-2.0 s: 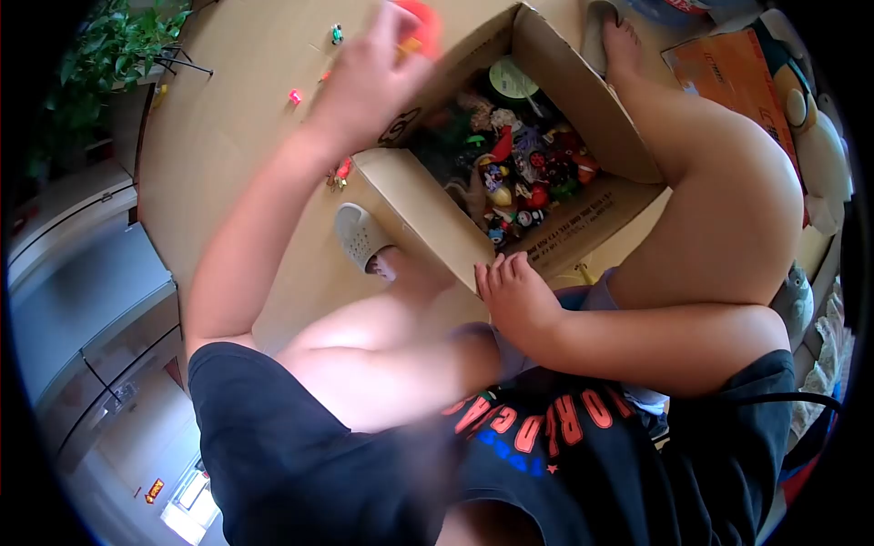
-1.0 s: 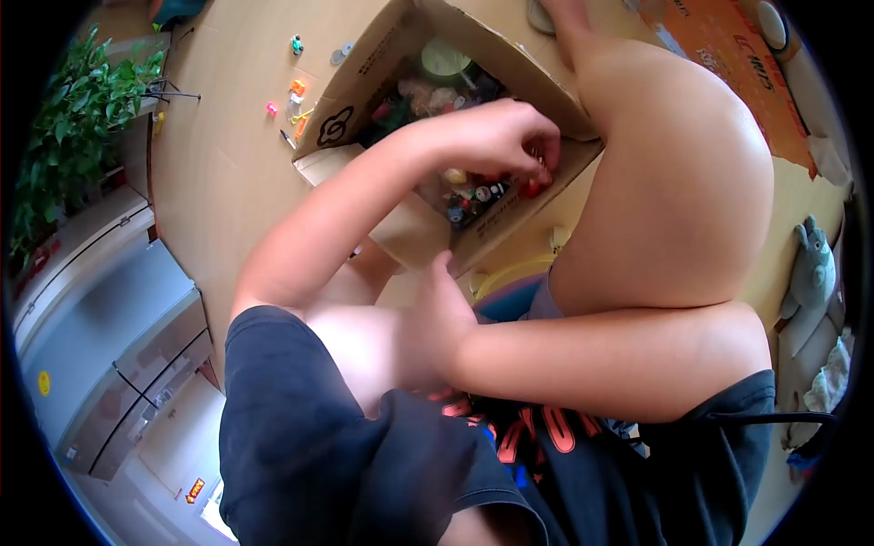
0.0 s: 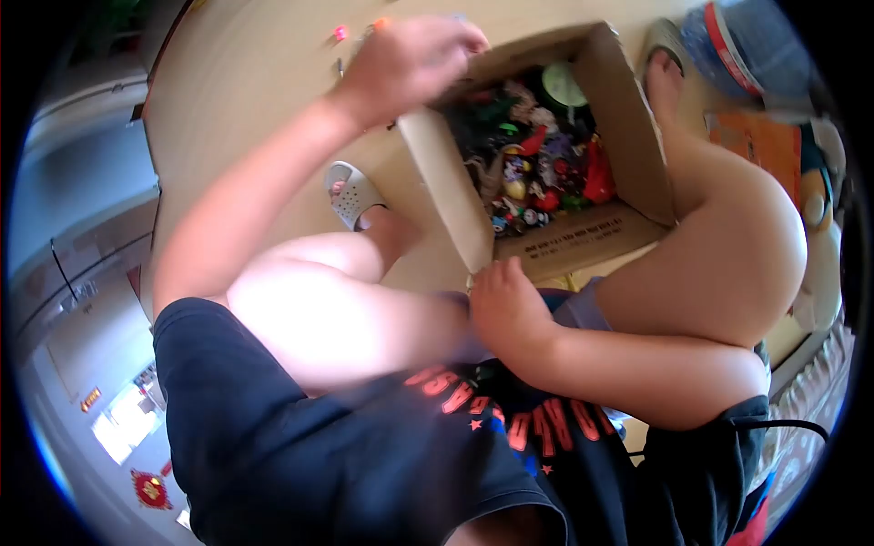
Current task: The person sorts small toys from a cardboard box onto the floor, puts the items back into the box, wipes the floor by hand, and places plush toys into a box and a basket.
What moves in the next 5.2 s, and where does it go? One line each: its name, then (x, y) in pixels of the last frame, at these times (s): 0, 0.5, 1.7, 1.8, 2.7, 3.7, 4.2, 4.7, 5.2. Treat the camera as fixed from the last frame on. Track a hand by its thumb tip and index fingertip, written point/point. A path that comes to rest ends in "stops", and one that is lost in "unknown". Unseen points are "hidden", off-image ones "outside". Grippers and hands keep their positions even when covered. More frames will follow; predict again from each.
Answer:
open cardboard box: (539, 150) (522, 149) (532, 147) (535, 147) (557, 155) (540, 162) (540, 162) (540, 162) (530, 162)
cream toy figure: hidden (348, 98) (357, 36) (353, 2) (568, 214) stops
left hand: (460, 52)/(476, 44) (321, 118)/(332, 111) (362, 42)/(352, 33) (356, 7)/outside (510, 105)/(512, 83) (352, 95)/(364, 75) (356, 107)/(372, 93) (378, 60)/(381, 47) (404, 104)/(409, 97)
right hand: (496, 310)/(495, 290) (463, 283)/(472, 287) (448, 280)/(453, 282) (445, 280)/(450, 278) (447, 270)/(452, 272) (567, 160)/(566, 144) (576, 200)/(567, 196) (411, 198)/(444, 189) (434, 234)/(456, 205)

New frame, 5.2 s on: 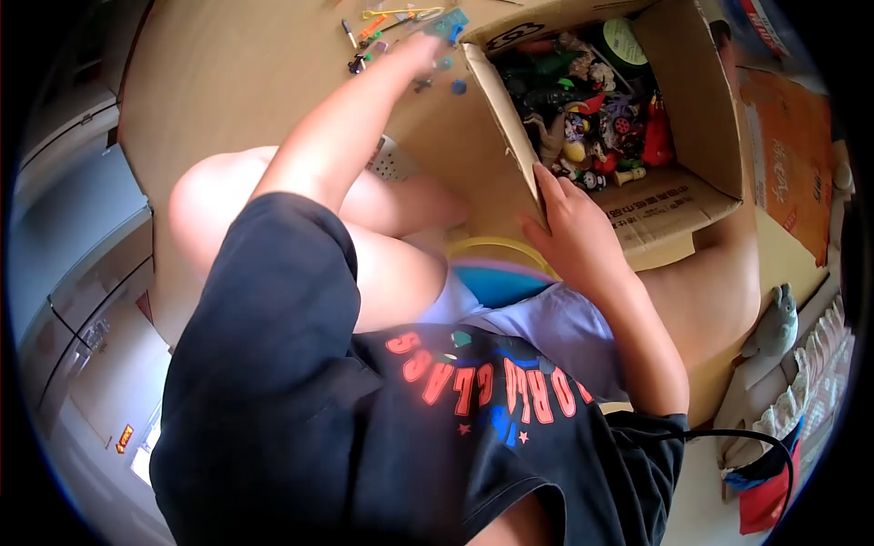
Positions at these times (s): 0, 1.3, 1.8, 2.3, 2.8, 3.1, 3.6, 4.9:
open cardboard box: (604, 123) (588, 131) (589, 113) (624, 141) (637, 143) (630, 137) (594, 122) (594, 122)
black pen-shaped piece: (390, 59) (390, 59) (390, 59) (390, 59) (390, 59) (388, 59) (526, 220) hidden
yellow binder clip: hidden hidden hidden hidden hidden (400, 95) (549, 182) (662, 141)
left hand: (432, 63)/(435, 55) (572, 241)/(595, 218) (453, 7)/outside (398, 78)/(367, 63) (377, 82)/(374, 80) (373, 78)/(375, 71) (459, 168)/(483, 169) (451, 98)/(466, 68)
right hand: (526, 214)/(544, 177) (733, 135)/(737, 136) (718, 119)/(731, 114) (714, 112)/(730, 116) (723, 119)/(744, 119) (716, 112)/(733, 115) (482, 214)/(488, 175) (648, 185)/(631, 155)

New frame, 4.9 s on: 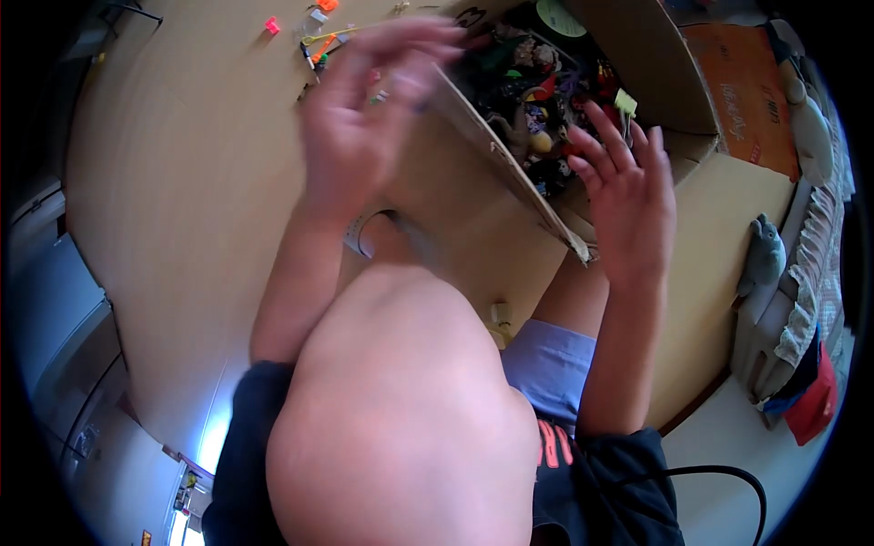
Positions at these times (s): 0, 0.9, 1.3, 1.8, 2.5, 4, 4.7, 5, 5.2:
yellow binder clip: (625, 105) (579, 63) (579, 63) (579, 63) (579, 63) (579, 63) hidden hidden hidden
wooden stick: hidden (327, 98) (358, 92) (653, 63) (551, 109) (551, 109) hidden hidden hidden
blue plastic disc: (413, 104) (413, 104) (413, 104) (413, 104) (413, 104) (413, 104) (404, 107) (388, 106) (376, 108)
left hand: (424, 64)/(437, 27) (347, 125)/(337, 136) (351, 129)/(346, 133) (312, 21)/(340, 45) (321, 99)/(310, 114) (366, 127)/(357, 119) (333, 97)/(336, 98) (352, 99)/(352, 97) (352, 97)/(354, 98)
right hand: (651, 132)/(618, 110) (545, 189)/(536, 173) (570, 171)/(550, 150) (633, 103)/(624, 130) (546, 125)/(552, 114) (414, 190)/(412, 158) (379, 124)/(403, 92) (377, 121)/(386, 93) (369, 117)/(372, 98)

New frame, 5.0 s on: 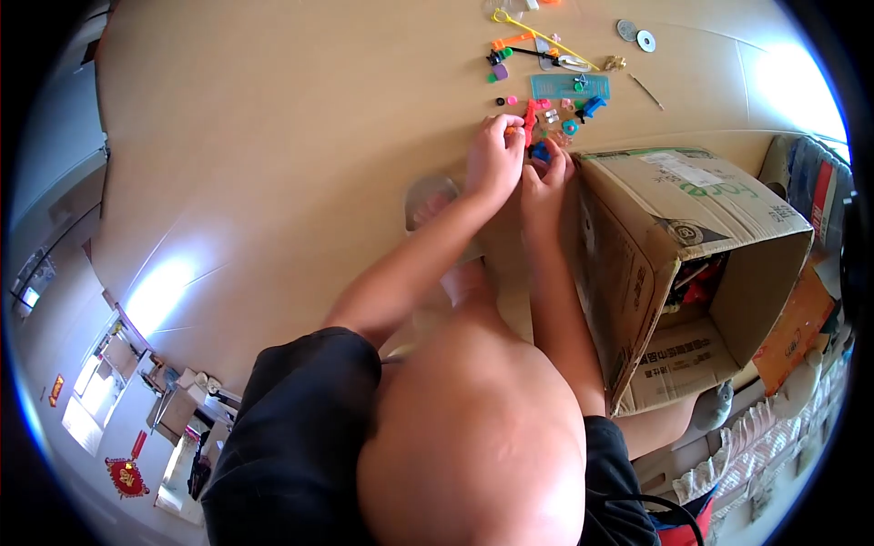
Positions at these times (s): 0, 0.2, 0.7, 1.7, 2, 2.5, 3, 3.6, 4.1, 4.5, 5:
red toy arm piece: (529, 123) (526, 121) (516, 126) (524, 137) (514, 138) (502, 186) (481, 241) (468, 204) (456, 170) (443, 181) (427, 193)
blue plastic disc: (539, 152) (529, 148) (506, 150) hidden hidden hidden hidden hidden hidden hidden hidden
small teal spinning top: (569, 127) (569, 127) (569, 127) hidden hidden (526, 165) (513, 208) (535, 187) (522, 208) (514, 256) (622, 300)
small white and green toy part: (550, 116) (550, 116) (550, 116) (545, 122) (530, 120) (517, 172) hidden hidden (532, 207) (526, 259) hidden
left hand: (519, 130)/(519, 125) (520, 128)/(518, 127) (492, 120)/(512, 130) (521, 118)/(516, 119) (510, 117)/(517, 131) (502, 165)/(508, 174) (500, 216)/(497, 215) (483, 155)/(463, 144) (461, 135)/(477, 141) (512, 105)/(486, 92) (496, 146)/(483, 135)
right hand: (526, 167)/(550, 142) (523, 162)/(535, 140) (526, 153)/(518, 135) (536, 145)/(556, 122) (531, 140)/(537, 114) (535, 140)/(524, 151) (517, 188)/(505, 192) (552, 176)/(540, 180) (538, 190)/(518, 178) (533, 249)/(514, 234) (684, 419)/(660, 425)

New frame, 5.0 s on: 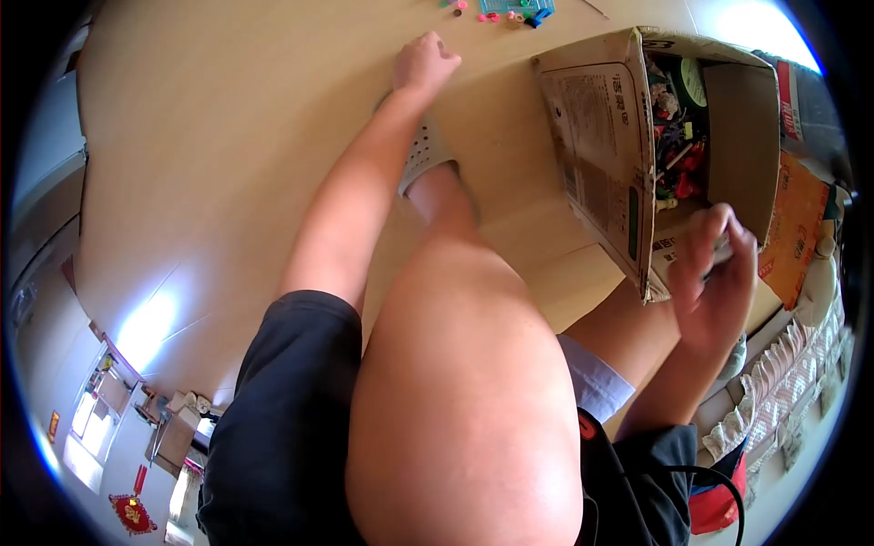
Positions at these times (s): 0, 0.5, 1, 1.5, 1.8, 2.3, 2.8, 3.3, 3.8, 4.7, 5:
red toy arm piece: (388, 94) (375, 107) hidden hidden hidden hidden (448, 96) (549, 137) (660, 207) (701, 221) (704, 224)
small teal spinning top: (609, 152) (710, 196) (719, 151) hidden hidden hidden hidden hidden hidden hidden hidden
left hand: (452, 56)/(439, 51) (365, 81)/(376, 85) (437, 45)/(432, 48) (445, 49)/(433, 53) (444, 50)/(429, 55) (444, 58)/(434, 61) (474, 50)/(465, 59) (720, 187)/(716, 172) (706, 207)/(695, 209) (731, 217)/(719, 208) (736, 193)/(731, 195)
right hand: (738, 220)/(715, 230) (723, 186)/(708, 158) (733, 143)/(717, 128) (674, 190)/(662, 179) (677, 212)/(669, 205) (687, 220)/(667, 214) (677, 209)/(655, 201) (713, 183)/(704, 183) (708, 186)/(696, 178) (730, 170)/(715, 154) (733, 174)/(720, 155)

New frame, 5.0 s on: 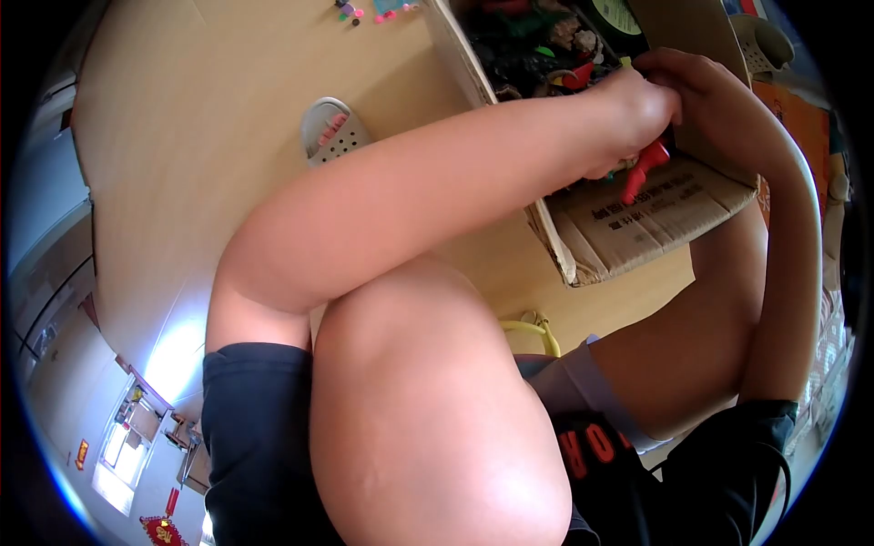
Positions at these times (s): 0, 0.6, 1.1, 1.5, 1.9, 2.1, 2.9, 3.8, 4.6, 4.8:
red toy arm piece: (643, 172) (574, 96) hidden hidden hidden hidden hidden hidden hidden hidden
blue and black toy piece: hidden outside outside outside outside outside (376, 8) (310, 56) hidden hidden
left hand: (676, 115)/(674, 123) (147, 30)/(154, 16) (293, 19)/(296, 13) (329, 35)/(307, 21) (341, 21)/outside (344, 18)/outside outside/(352, 5) (285, 34)/(312, 35) (295, 57)/(303, 68) (295, 51)/(304, 61)
right hand: (668, 90)/(644, 73) (645, 59)/(611, 38) outside outside outside outside (363, 2)/(358, 10) (275, 25)/(293, 30) (291, 84)/(295, 64) (365, 79)/(378, 61)

